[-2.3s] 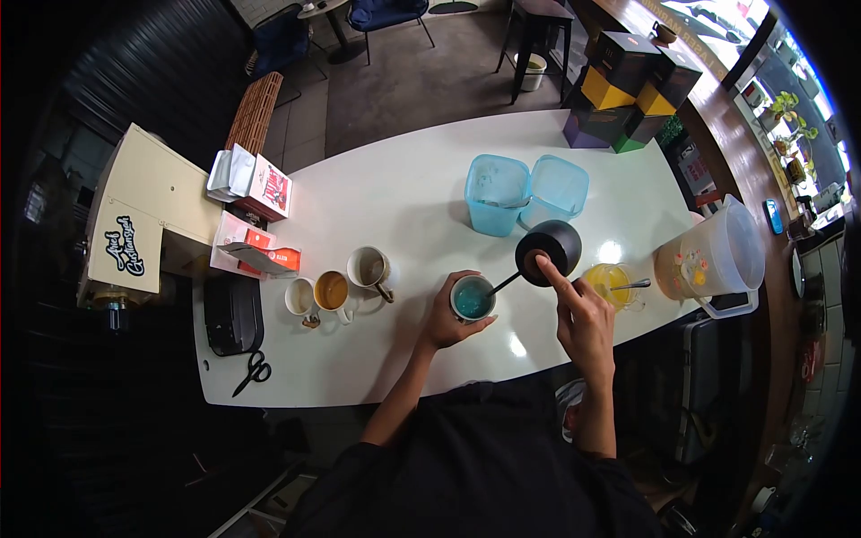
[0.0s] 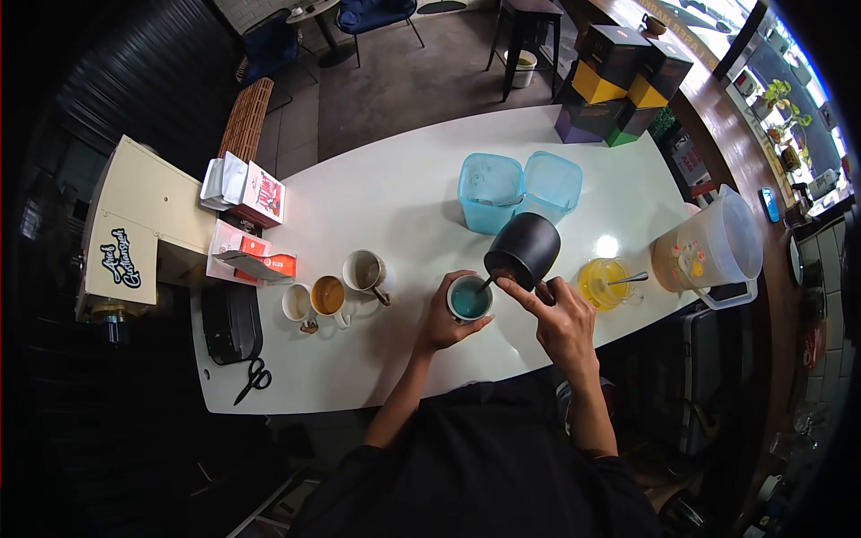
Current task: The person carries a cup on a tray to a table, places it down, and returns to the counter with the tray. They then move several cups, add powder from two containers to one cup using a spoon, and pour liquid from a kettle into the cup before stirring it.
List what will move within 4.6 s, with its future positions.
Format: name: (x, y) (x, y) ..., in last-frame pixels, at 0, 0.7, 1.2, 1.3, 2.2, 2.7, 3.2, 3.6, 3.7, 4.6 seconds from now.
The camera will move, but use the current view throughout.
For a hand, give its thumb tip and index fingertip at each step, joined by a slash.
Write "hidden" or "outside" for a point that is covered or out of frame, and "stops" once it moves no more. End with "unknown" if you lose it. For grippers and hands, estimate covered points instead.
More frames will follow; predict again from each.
black gooseneck kettle: (523, 250) (521, 254) (527, 256) (531, 257) (549, 267) (541, 265) stops
cup with teal drink: (470, 299) (469, 299) (469, 299) (468, 298) (463, 298) (438, 288) (439, 286) (451, 293) (455, 295) (473, 302)
right hand: (545, 299)/(503, 274) (542, 302)/(499, 278) (544, 302)/(510, 275) (546, 299)/(518, 270) (551, 289)/(571, 250) (541, 290)/(558, 249) (538, 290)/(566, 254) (639, 278)/(652, 265) (638, 275)/(648, 267) (629, 276)/(630, 272)

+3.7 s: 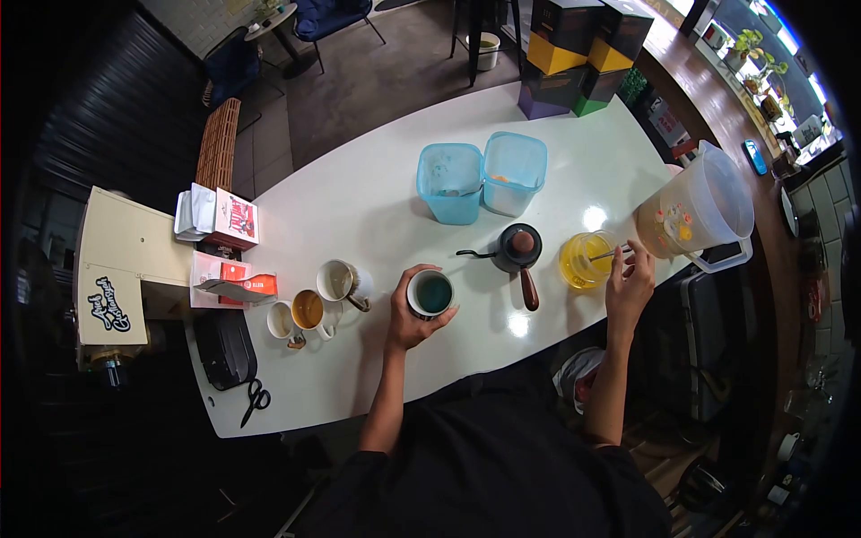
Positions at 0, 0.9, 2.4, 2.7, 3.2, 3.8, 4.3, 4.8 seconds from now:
cup with teal drink: (429, 293) (450, 297) stops
metal spoon: (608, 254) (594, 257) (460, 298) (457, 298) (446, 301) stops
left hand: (455, 304)/(433, 267) (472, 311)/(457, 272) stops
right hand: (621, 248)/(631, 237) (612, 249)/(612, 245) (487, 286)/(482, 280) (468, 293)/(469, 286) (459, 302)/(452, 296) (463, 303)/(450, 292) (463, 305)/(454, 297) (471, 307)/(457, 297)

